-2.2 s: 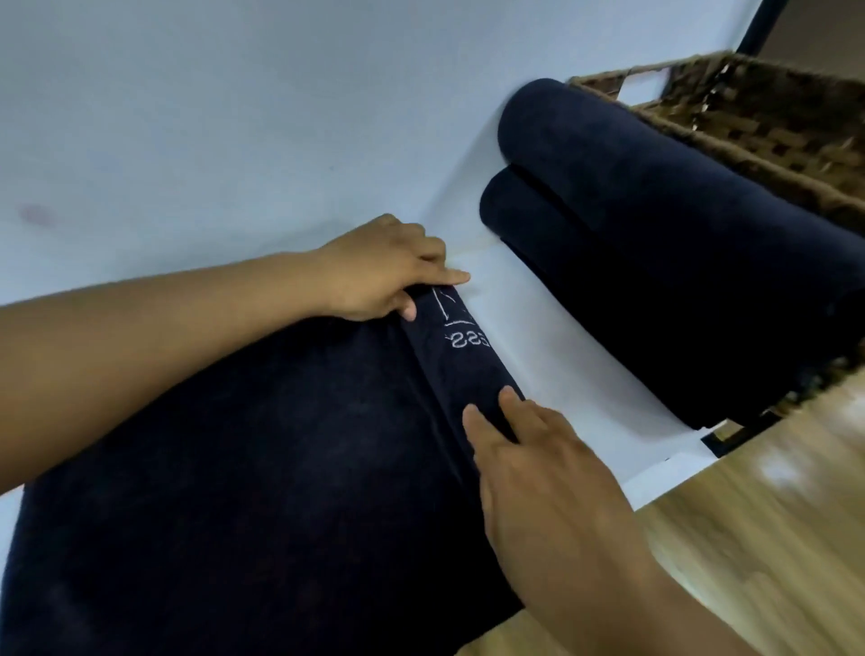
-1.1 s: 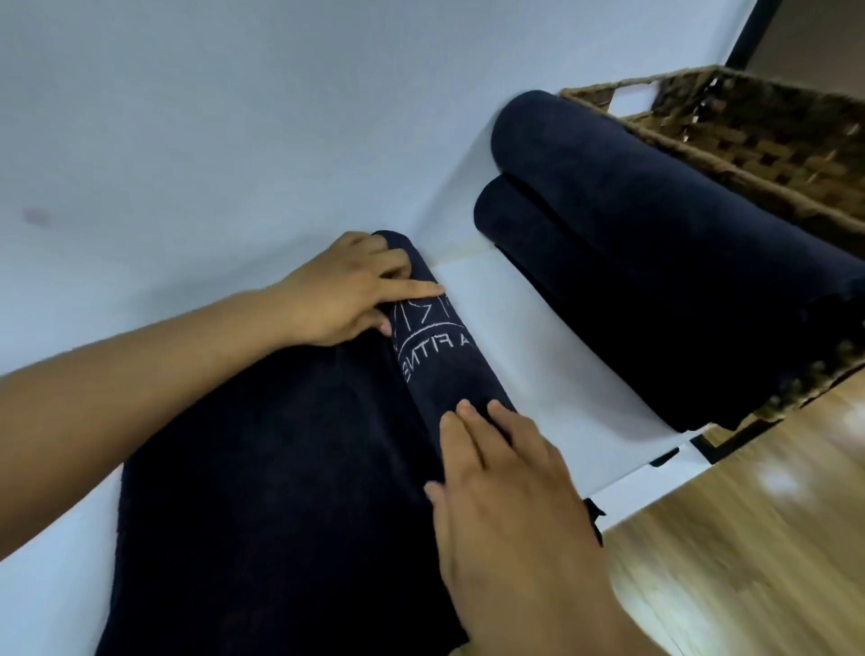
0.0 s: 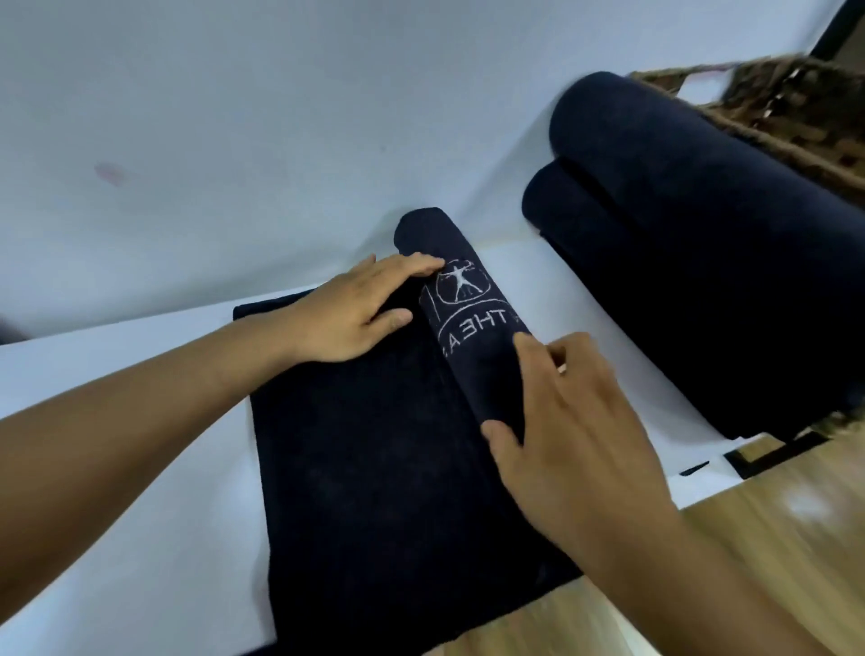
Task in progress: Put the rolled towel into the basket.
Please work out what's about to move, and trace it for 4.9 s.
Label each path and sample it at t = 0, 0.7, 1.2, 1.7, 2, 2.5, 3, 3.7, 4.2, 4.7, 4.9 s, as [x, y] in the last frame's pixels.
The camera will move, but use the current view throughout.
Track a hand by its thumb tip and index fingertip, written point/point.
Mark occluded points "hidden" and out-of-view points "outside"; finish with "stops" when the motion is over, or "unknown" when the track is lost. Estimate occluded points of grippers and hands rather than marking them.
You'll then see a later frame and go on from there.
navy towel with white logo: [439, 413] [487, 398] [454, 398] [539, 368] [504, 369] [501, 369] [516, 381] [599, 312] [604, 310] [607, 319] [593, 268]
left hand: [401, 315]/[431, 264] [449, 301]/[532, 272] [396, 341]/[424, 285] [491, 324]/[525, 238] [439, 326]/[433, 260] [430, 329]/[437, 235] [414, 318]/[427, 254] [509, 270]/[549, 207] [571, 270]/[601, 193] [659, 256]/[635, 163] [795, 291]/[822, 185]
right hand: [474, 428]/[512, 348] [533, 442]/[567, 347] [444, 434]/[509, 318] [547, 402]/[588, 298] [495, 446]/[494, 358] [562, 482]/[542, 396] [532, 475]/[593, 352] [667, 410]/[645, 334] [639, 400]/[682, 327] [633, 389]/[649, 341] [633, 391]/[652, 341]

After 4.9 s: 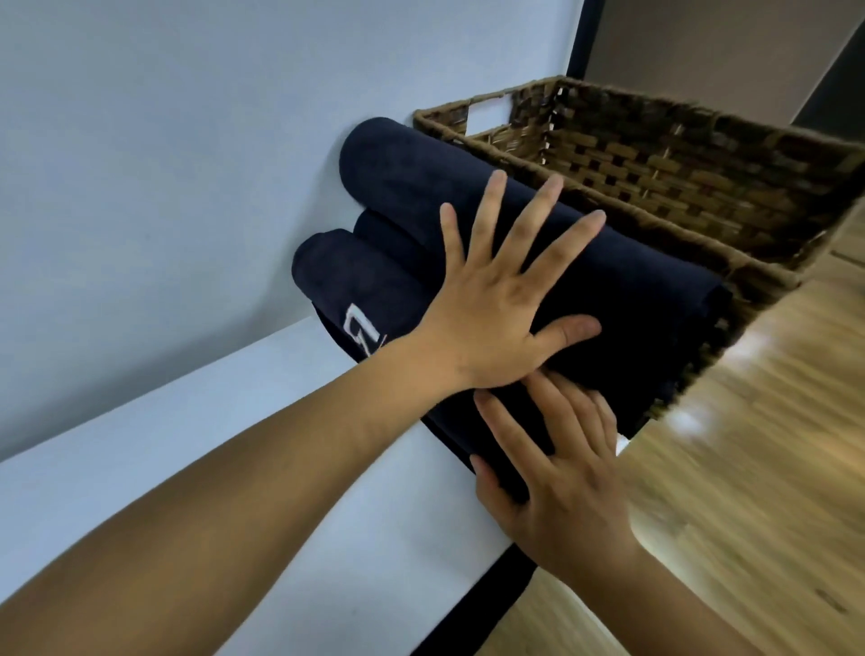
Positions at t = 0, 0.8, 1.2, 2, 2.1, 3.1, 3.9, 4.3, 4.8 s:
navy towel with white logo: [412, 325] [468, 395] stops
plain navy towel: [480, 609] [480, 609] [480, 609] [480, 609] outside outside outside outside outside
left hand: [585, 313]/[579, 211] [733, 533]/[688, 427] outside outside outside outside outside outside outside
right hand: [482, 443]/[484, 388] [628, 644]/[609, 585] outside/[542, 622] [489, 568]/[496, 582] [492, 564]/[496, 580] [521, 541]/[524, 542] [541, 526]/[545, 520] [526, 559]/[536, 555] [507, 557]/[516, 567]

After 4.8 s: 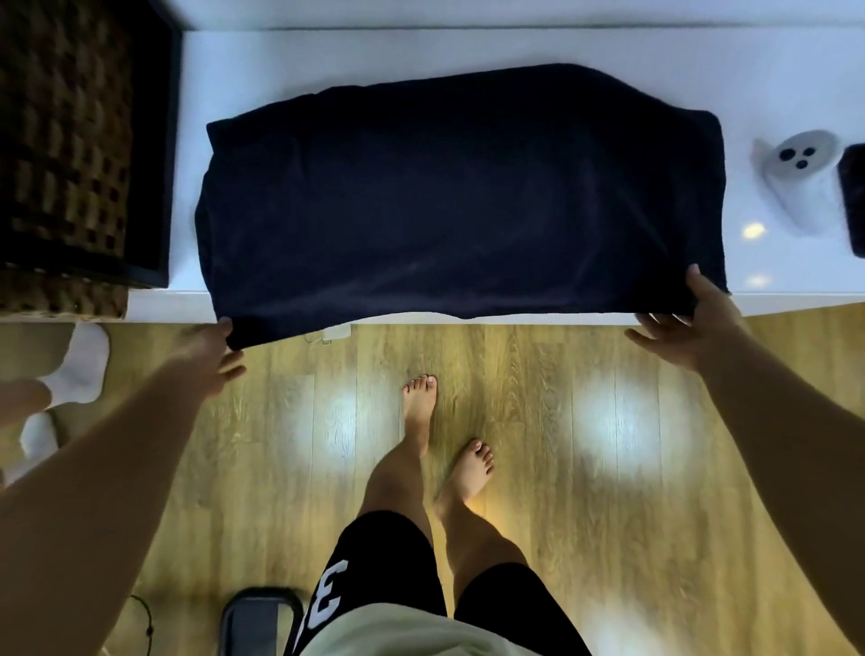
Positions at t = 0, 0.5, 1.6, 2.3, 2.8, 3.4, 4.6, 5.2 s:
plain navy towel: [466, 203] [430, 193] hidden hidden hidden outside hidden hidden
left hand: [242, 318]/[239, 328] [277, 268]/[309, 273] outside unknown
right hand: [678, 265]/[664, 288] [654, 270]/[641, 286] outside unknown

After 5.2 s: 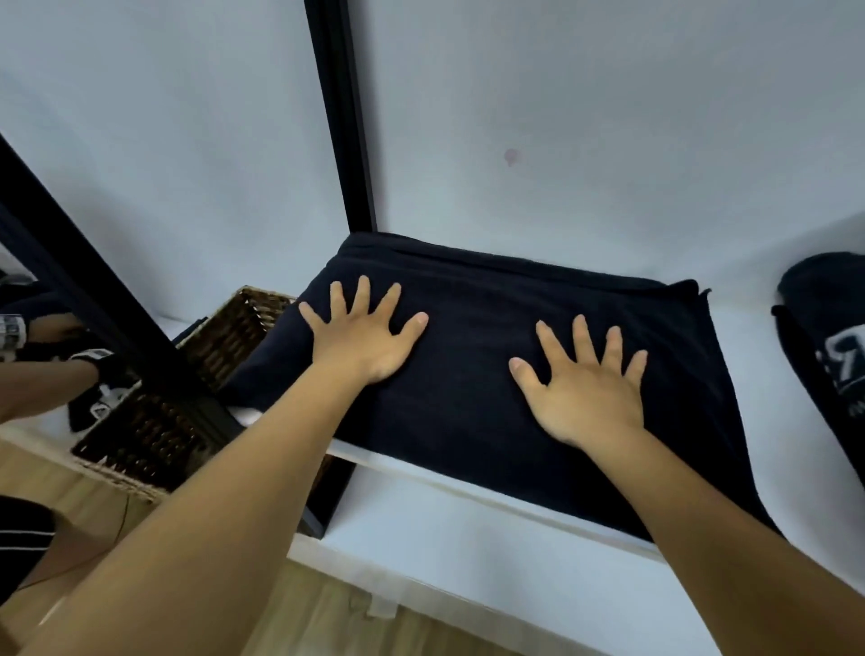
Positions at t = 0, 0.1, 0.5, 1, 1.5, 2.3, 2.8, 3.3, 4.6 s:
plain navy towel: [480, 379] [482, 405] [498, 388] [504, 392] [545, 338] [601, 420] [600, 420] [591, 408] [613, 394]
left hand: [426, 327]/[397, 292] [426, 345]/[396, 302] [456, 375]/[451, 324] [556, 307]/[537, 272] [703, 324]/[691, 294] [764, 310]/[719, 309] [705, 293]/[715, 290] [712, 297]/[707, 288] [693, 288]/[718, 292]
right hand: [521, 366]/[549, 326] [530, 384]/[557, 339] [600, 310]/[630, 292] [645, 458]/[658, 403] [665, 494]/[685, 452] [761, 588]/[804, 598] [819, 584]/[795, 533] [775, 567]/[785, 578] [853, 610]/[823, 591]

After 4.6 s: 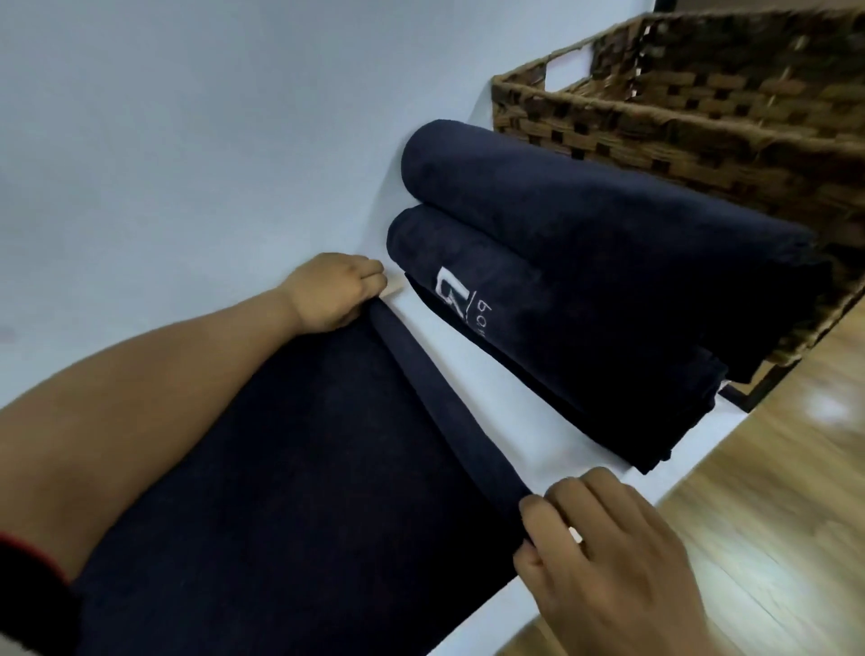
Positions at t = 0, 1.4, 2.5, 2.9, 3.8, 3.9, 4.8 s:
plain navy towel: [324, 487] [307, 510] [273, 551] [282, 545] [234, 575] [235, 567] [287, 546]
left hand: [340, 306]/[356, 297] [341, 314]/[373, 311] [340, 335]/[383, 311] [339, 331]/[388, 330] [337, 356]/[336, 338] [340, 353]/[374, 318] [335, 345]/[393, 321]
right hand: [567, 524]/[546, 529] [517, 530]/[515, 508] [433, 499]/[467, 455] [452, 492]/[467, 443] [387, 536]/[402, 507] [386, 520]/[406, 530] [474, 476]/[472, 396]

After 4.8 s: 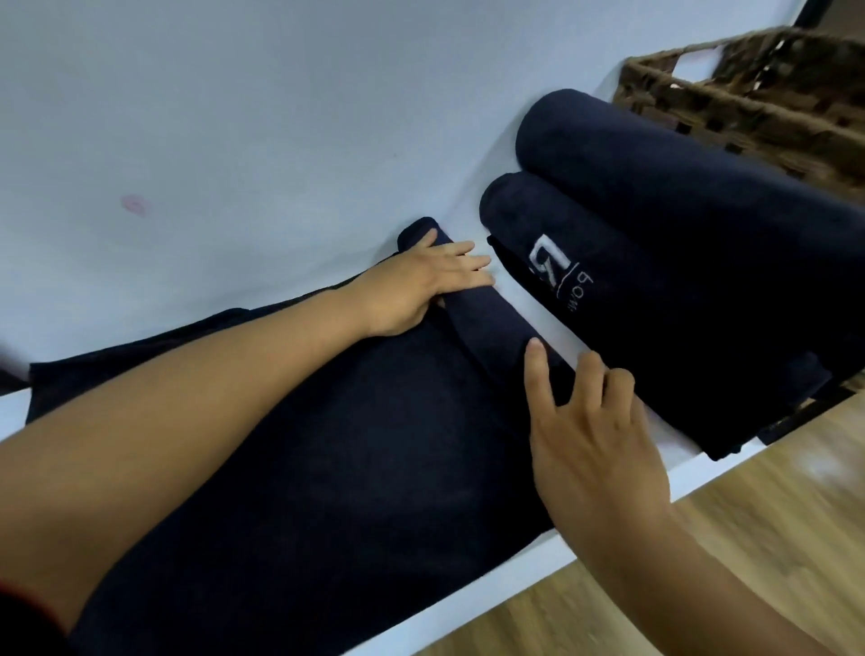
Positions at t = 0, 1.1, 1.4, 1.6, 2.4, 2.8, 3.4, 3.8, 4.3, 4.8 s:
plain navy towel: [358, 460] [407, 434] [387, 439] [369, 444] [384, 441] [394, 447] [354, 460] [425, 429] [393, 423] [416, 427]
left hand: [423, 288]/[484, 277] [476, 291]/[525, 301] [439, 289]/[515, 272] [409, 297]/[485, 265] [460, 300]/[508, 272] [436, 306]/[472, 263] [386, 314]/[429, 278] [436, 301]/[481, 259] [337, 329]/[366, 273] [408, 328]/[451, 264]
right hand: [550, 431]/[562, 358] [547, 380]/[588, 360] [536, 424]/[596, 385] [455, 451]/[531, 389] [525, 390]/[554, 353] [508, 422]/[557, 367] [439, 444]/[471, 361] [518, 400]/[546, 326] [352, 511]/[374, 406] [462, 416]/[491, 312]

